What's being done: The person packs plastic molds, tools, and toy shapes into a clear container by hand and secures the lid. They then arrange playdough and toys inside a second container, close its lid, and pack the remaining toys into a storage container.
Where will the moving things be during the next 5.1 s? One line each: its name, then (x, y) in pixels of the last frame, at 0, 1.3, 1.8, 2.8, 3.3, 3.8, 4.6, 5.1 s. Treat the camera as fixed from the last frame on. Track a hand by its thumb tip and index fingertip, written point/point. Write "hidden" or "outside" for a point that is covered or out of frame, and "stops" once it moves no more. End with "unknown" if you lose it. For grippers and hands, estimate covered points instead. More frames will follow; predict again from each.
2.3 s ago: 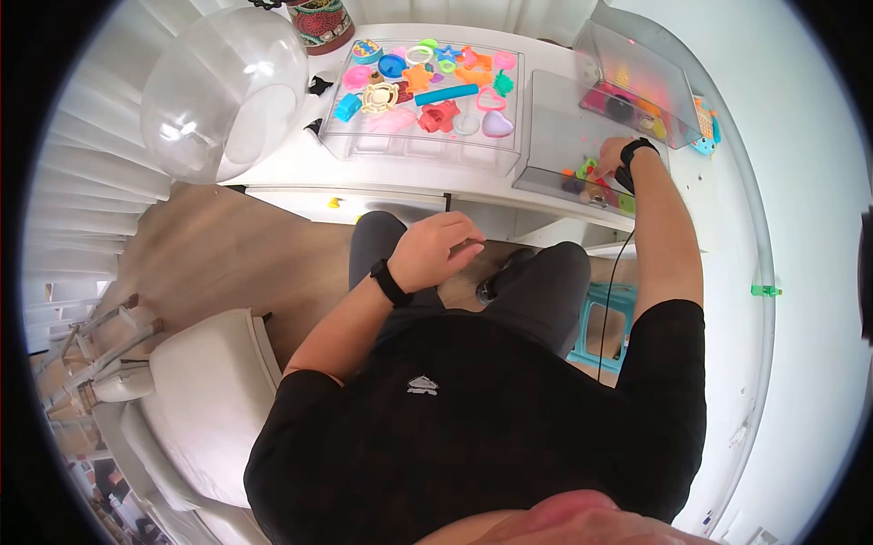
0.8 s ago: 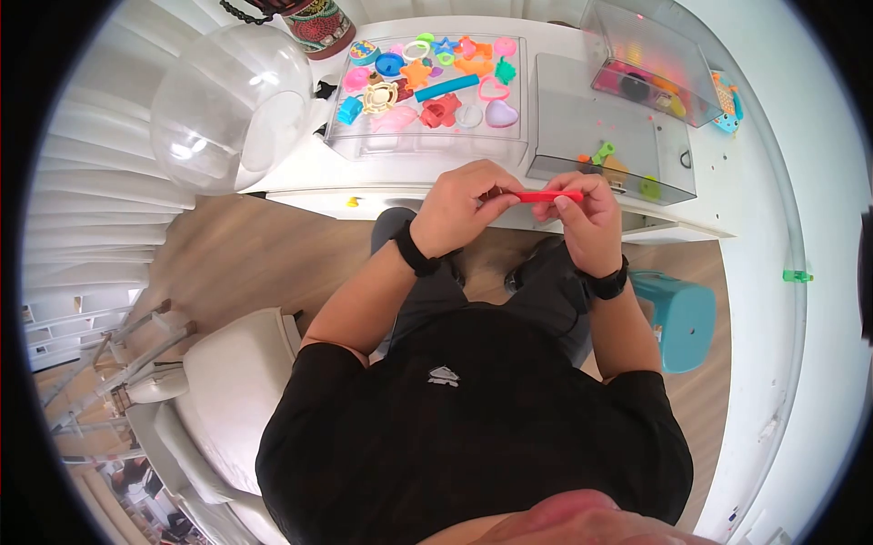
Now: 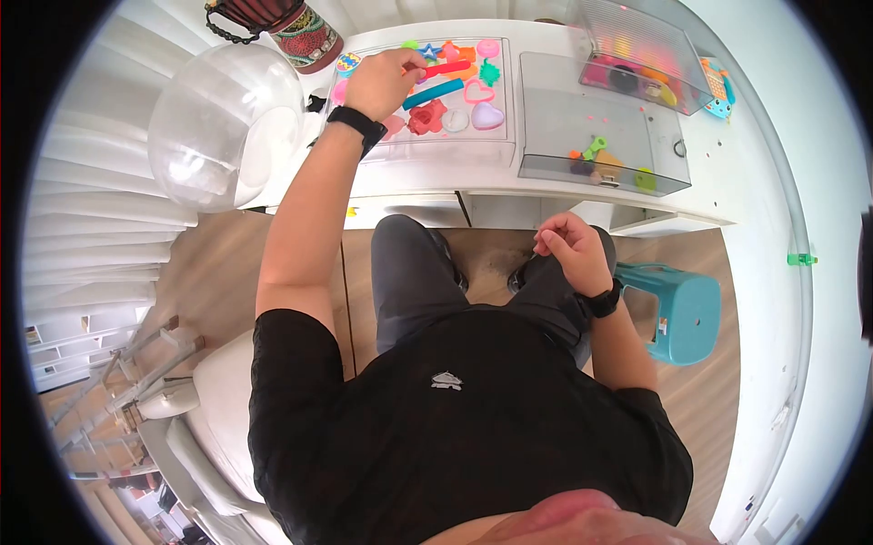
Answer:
small orange mold: (574, 155) (574, 155) (574, 155) (546, 133) (508, 170) (479, 69) (474, 83) (474, 83)
left hand: (421, 72)/(422, 68) (488, 209)/(492, 197) (490, 228)/(491, 216) (490, 191)/(489, 161) (510, 184)/(515, 158) (479, 80)/(473, 66) (507, 161)/(510, 147) (508, 249)/(507, 243)
right hand: (545, 233)/(543, 231) (593, 122)/(605, 118) (581, 157)/(588, 149) (551, 142)/(547, 135) (523, 186)/(515, 178) (535, 230)/(528, 227) (627, 154)/(624, 148) (589, 154)/(597, 145)

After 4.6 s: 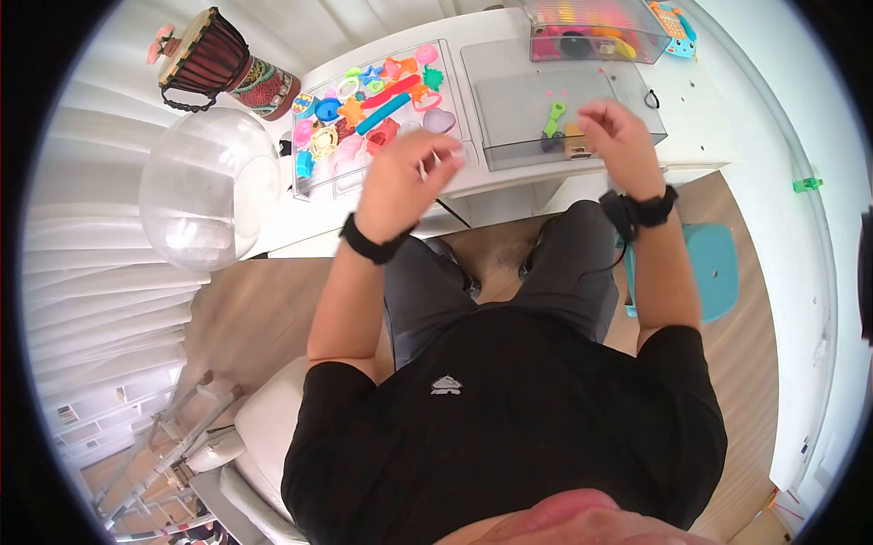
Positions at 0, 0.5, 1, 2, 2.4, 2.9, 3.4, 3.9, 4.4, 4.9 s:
dark purple animal mold: (552, 142) (552, 142) (552, 142) (548, 81) (525, 149) (477, 207) (392, 114) (399, 103) (400, 109) (399, 114)
left hand: (456, 163)/(455, 148) (489, 246)/(487, 240) (481, 255)/(481, 247) (471, 240)/(472, 231) (469, 219)/(465, 190) (476, 220)/(472, 193) (394, 120)/(383, 107) (404, 110)/(396, 97) (394, 112)/(387, 104) (363, 167)/(360, 164)
right hand: (582, 121)/(579, 115) (552, 130)/(560, 118) (563, 137)/(564, 130) (553, 94)/(558, 83) (520, 165)/(519, 141) (486, 225)/(489, 199) (499, 245)/(498, 234) (503, 246)/(503, 236) (501, 247)/(500, 236) (558, 159)/(559, 149)

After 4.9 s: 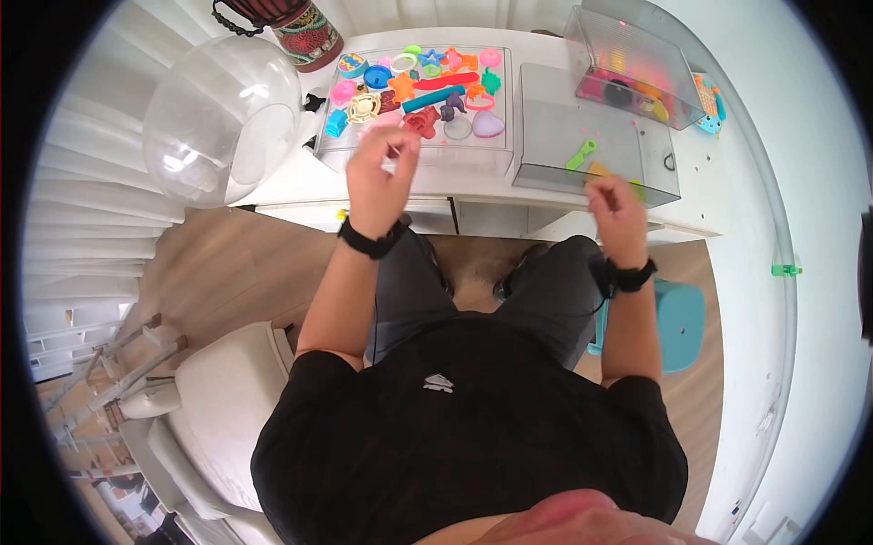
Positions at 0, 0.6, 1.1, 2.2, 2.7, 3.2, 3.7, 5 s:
lime green plastic knife: (581, 155) (581, 155) (579, 154) (584, 129) (509, 193) (446, 134) (362, 42) (394, 56)
left hand: (414, 144)/(412, 140) (478, 262)/(477, 260) (476, 268)/(476, 265) (469, 225)/(470, 214) (504, 226)/(504, 207) (454, 162)/(454, 145) (354, 56)/(350, 48) (379, 46)/(387, 41)
right hand: (589, 193)/(592, 185) (590, 147)/(597, 133) (592, 153)/(589, 137) (578, 157)/(585, 154) (505, 221)/(512, 211) (492, 240)/(489, 211) (511, 263)/(510, 250) (516, 263)/(515, 250)

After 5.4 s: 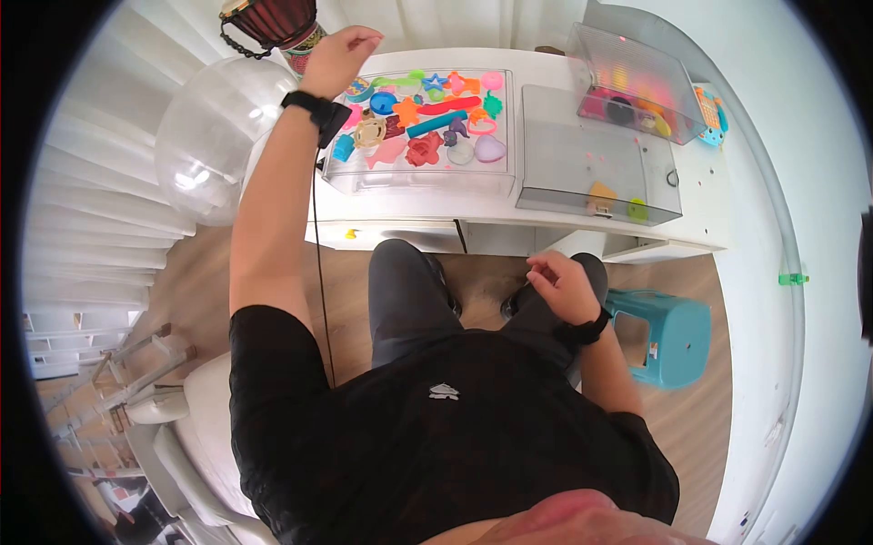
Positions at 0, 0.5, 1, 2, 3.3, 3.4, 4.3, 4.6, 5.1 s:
yellow-orange flat scraper: (600, 198) (600, 198) (600, 198) (599, 190) (487, 200) (446, 162) (385, 104) (391, 110) (391, 110)
left hand: (374, 43)/(375, 40) (440, 183)/(444, 180) (498, 267)/(504, 260) (492, 271)/(498, 264) (470, 203)/(468, 194) (433, 170)/(431, 157) (373, 103)/(365, 95) (369, 104)/(360, 91) (434, 191)/(432, 181)
right hand: (532, 276)/(531, 264) (633, 182)/(634, 174) (601, 183)/(622, 173) (589, 185)/(607, 180) (523, 238)/(521, 221) (525, 248)/(520, 233) (525, 279)/(523, 273) (525, 281)/(522, 274) (613, 208)/(608, 202)

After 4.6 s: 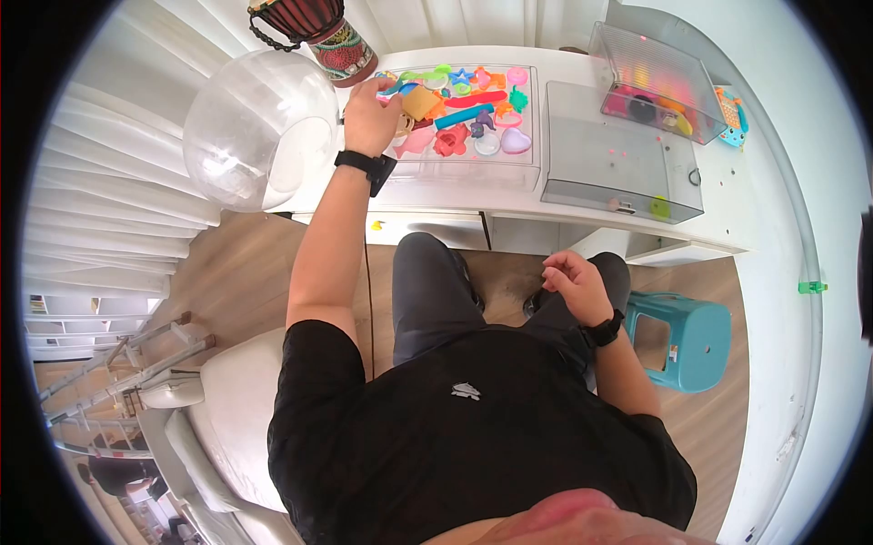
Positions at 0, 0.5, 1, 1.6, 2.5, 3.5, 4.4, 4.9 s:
tiny pale plastic piece: hidden hidden hidden hidden hidden (508, 228) (383, 89) hidden
left hand: (398, 95)/(389, 82) (461, 177)/(460, 167) (504, 272)/(505, 266) (491, 282)/(492, 276) (492, 278)/(494, 272) (505, 235)/(513, 215) (384, 90)/(375, 86) (390, 89)/(382, 88)
right hand: (548, 272)/(546, 265) (636, 200)/(631, 194) (626, 165)/(639, 161) (616, 203)/(632, 193) (614, 192)/(623, 192) (514, 229)/(511, 228) (559, 255)/(554, 256) (563, 257)/(558, 258)

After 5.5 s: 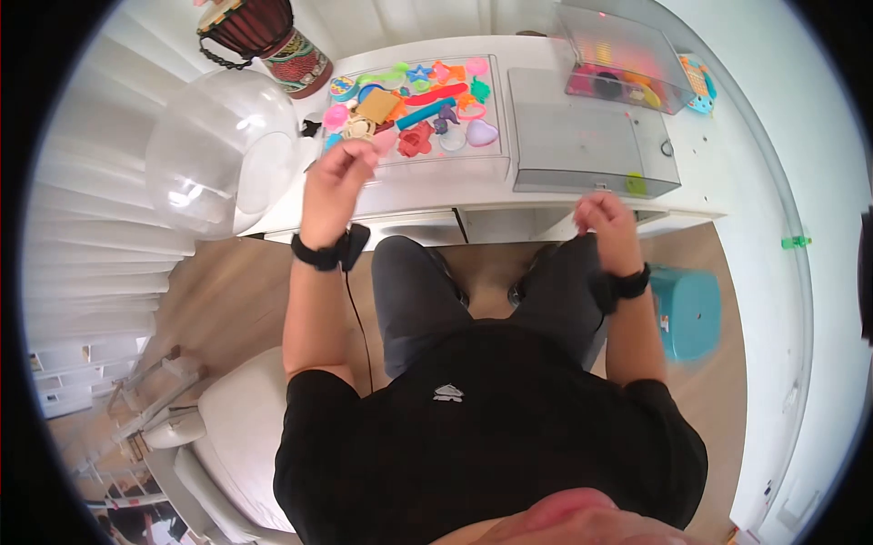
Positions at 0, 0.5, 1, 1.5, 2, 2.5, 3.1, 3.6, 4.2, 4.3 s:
round yellow-green mold: (634, 183) (634, 183) (634, 183) (634, 183) (633, 175) (631, 167) (543, 207) (489, 254) (386, 127) (385, 100)
left hand: (371, 157)/(373, 154) (485, 285)/(487, 276) (483, 299)/(483, 289) (490, 295)/(491, 285) (484, 293)/(485, 284) (463, 273)/(465, 271) (472, 261)/(477, 258) (480, 258)/(487, 237) (375, 138)/(374, 127) (375, 107)/(373, 97)
right hand: (583, 205)/(579, 207) (629, 149)/(642, 147) (632, 182)/(645, 169) (628, 184)/(642, 174) (631, 187)/(640, 174) (628, 166)/(637, 156) (554, 225)/(550, 188) (497, 273)/(498, 242) (510, 265)/(503, 241) (509, 271)/(504, 251)

